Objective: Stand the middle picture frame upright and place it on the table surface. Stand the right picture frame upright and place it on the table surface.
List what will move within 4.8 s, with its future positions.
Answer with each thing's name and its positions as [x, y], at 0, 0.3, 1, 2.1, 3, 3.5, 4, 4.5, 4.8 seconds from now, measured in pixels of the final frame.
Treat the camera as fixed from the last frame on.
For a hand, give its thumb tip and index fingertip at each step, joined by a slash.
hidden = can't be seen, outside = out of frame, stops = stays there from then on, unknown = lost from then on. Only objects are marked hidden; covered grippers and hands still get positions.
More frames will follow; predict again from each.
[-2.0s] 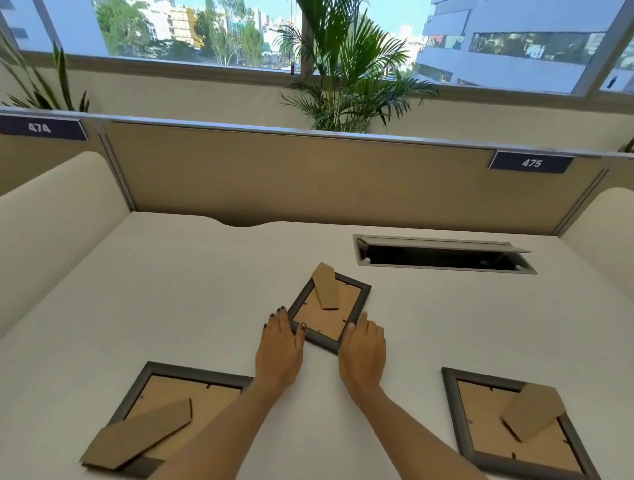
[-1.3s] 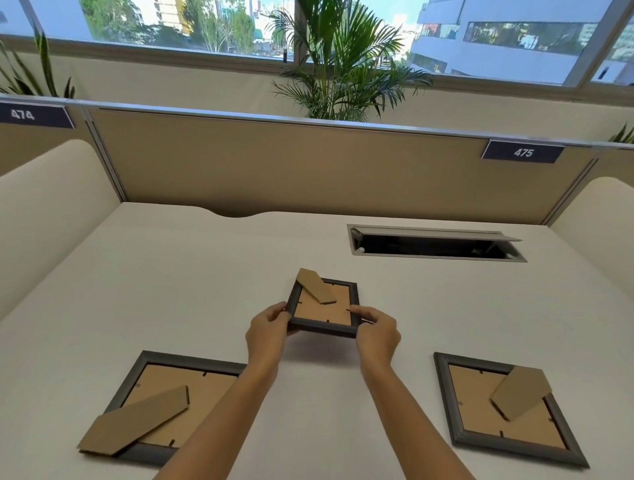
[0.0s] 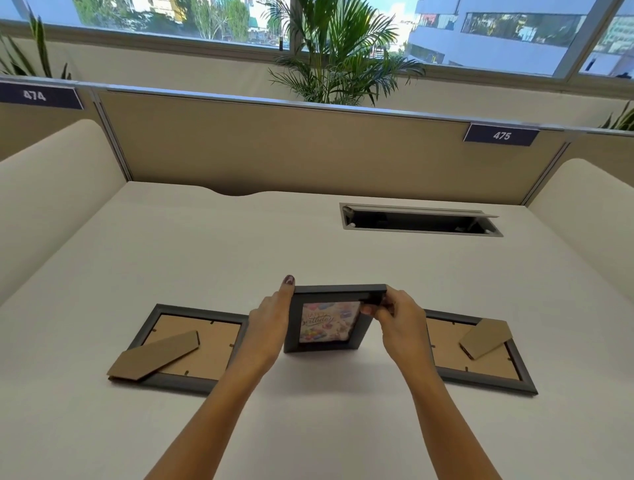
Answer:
black picture frame with flower print: [472, 350] [472, 350] [472, 350] [472, 350] [469, 347] [454, 339] [481, 342] [488, 352] [483, 350]
left hand: [288, 274]/[301, 300] [280, 288]/[315, 301] [279, 300]/[314, 305] [393, 364]/[404, 329] [430, 346]/[425, 345] [427, 336]/[431, 339] [458, 314]/[453, 310] [448, 353]/[434, 349] [445, 359]/[443, 333]
right hand: [377, 307]/[364, 295] [373, 305]/[367, 297] [368, 301]/[369, 290] [451, 349]/[448, 333] [511, 383]/[529, 372] [502, 407]/[507, 369] [497, 377]/[498, 360] [507, 380]/[510, 363] [503, 379]/[506, 360]

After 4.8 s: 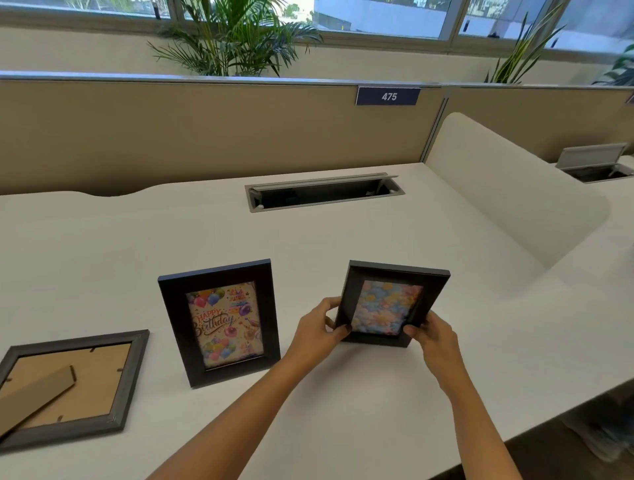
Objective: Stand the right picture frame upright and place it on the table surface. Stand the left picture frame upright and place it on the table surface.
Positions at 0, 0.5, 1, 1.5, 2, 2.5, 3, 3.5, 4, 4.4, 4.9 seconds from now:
black picture frame with flower print: [388, 305] [380, 294] [379, 289] [374, 290] stops
brown picture frame with emoji print: [59, 387] [59, 387] [59, 387] [59, 387] [59, 387] [59, 387] [63, 387] [65, 375] [73, 379] [74, 375] [73, 373]
left hand: [351, 324]/[346, 299] [356, 317]/[344, 285] [352, 317]/[339, 288] [356, 285]/[340, 248] [242, 276]/[262, 255] [34, 381]/[35, 366] outside outside [24, 418]/[4, 404] [13, 428]/outside [6, 416]/outside
right hand: [404, 327]/[405, 309] [396, 318]/[398, 301] [395, 312]/[409, 296] [380, 306]/[395, 303] [274, 312]/[279, 309] [104, 382]/[92, 374] [61, 445]/[78, 394] [99, 428]/[91, 408] [133, 369]/[132, 344] [109, 386]/[123, 352] [118, 374]/[132, 356]

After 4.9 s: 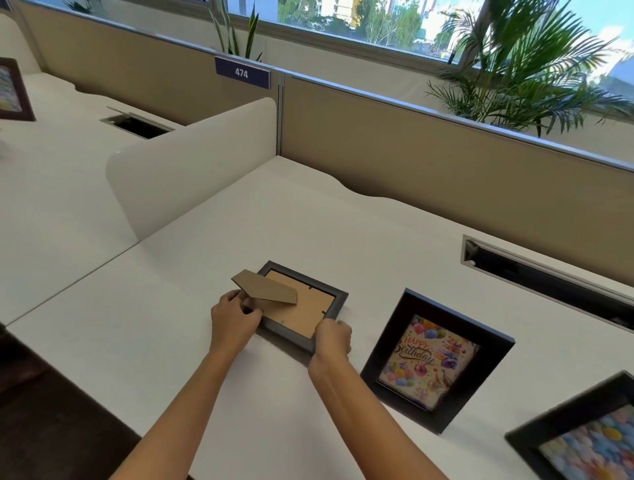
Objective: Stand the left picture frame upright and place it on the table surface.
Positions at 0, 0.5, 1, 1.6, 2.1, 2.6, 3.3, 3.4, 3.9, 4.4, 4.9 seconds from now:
brown picture frame with emoji print: [292, 308] [304, 279] [272, 283] [267, 284] [266, 285] [271, 282] [303, 224] [309, 214] [323, 191] stops
left hand: [256, 308]/[250, 295] [266, 318]/[275, 303] [250, 289]/[244, 274] [238, 275]/[238, 269] [221, 296]/[226, 288] [229, 289]/[234, 280] [266, 217]/[270, 216] [275, 206]/[279, 205] [295, 185]/[297, 185] [300, 184]/[302, 185] [293, 182]/[290, 177]
right hand: [320, 332]/[328, 324] [293, 272]/[324, 255] [310, 274]/[317, 258] [303, 310]/[302, 293] [303, 326]/[307, 301] [298, 311]/[307, 295] [322, 249]/[327, 241] [327, 237]/[332, 231] [341, 212]/[344, 207] [342, 210]/[346, 207] [334, 218]/[362, 208]

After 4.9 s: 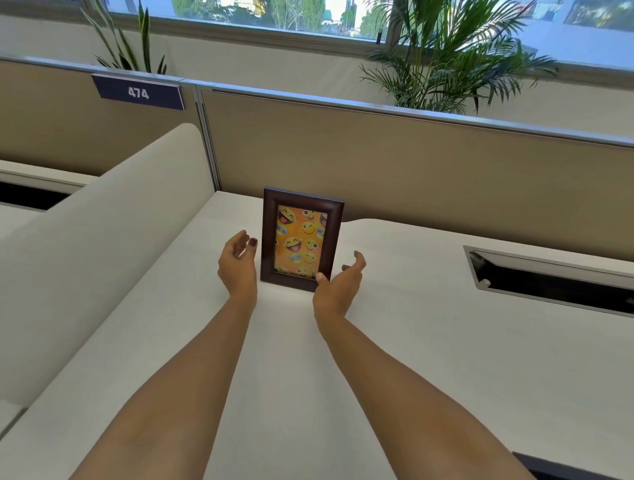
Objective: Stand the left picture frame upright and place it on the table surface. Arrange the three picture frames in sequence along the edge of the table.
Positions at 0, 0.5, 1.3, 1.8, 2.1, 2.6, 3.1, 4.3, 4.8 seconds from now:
black picture frame with birthday print: [565, 470] [565, 470] [565, 470] outside [502, 418] [405, 279] [386, 269] [376, 257] [377, 257]
left hand: [253, 242]/[245, 233] [282, 255]/[284, 242] [478, 467]/[488, 439] outside [448, 403]/[457, 392] [363, 261]/[360, 245] [343, 253]/[343, 242] [338, 290]/[292, 276] [339, 295]/[314, 287]
right hand: [320, 276]/[352, 255] [341, 243]/[358, 219] outside outside [591, 436]/[588, 417] [457, 280]/[458, 274] [426, 265]/[427, 260] [401, 289]/[408, 276] [393, 300]/[403, 285]

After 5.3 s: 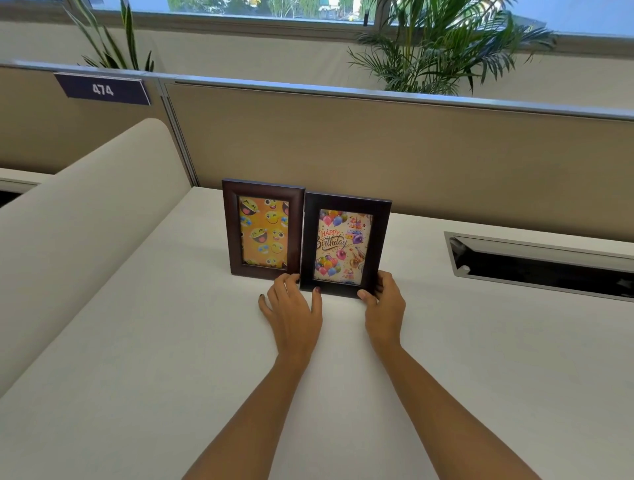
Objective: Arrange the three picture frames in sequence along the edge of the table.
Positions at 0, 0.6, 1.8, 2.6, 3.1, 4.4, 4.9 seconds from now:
black picture frame with flower print: outside outside outside outside [558, 387] [416, 257] [414, 254]
left hand: [313, 289]/[294, 280] [312, 290]/[294, 280] [483, 356]/[468, 314] outside [568, 423]/[580, 415] [401, 325]/[380, 293] [406, 327]/[382, 290]
right hand: [361, 291]/[373, 274] [362, 288]/[374, 271] [570, 335]/[608, 315] outside outside [458, 283]/[463, 273] [457, 281]/[462, 272]

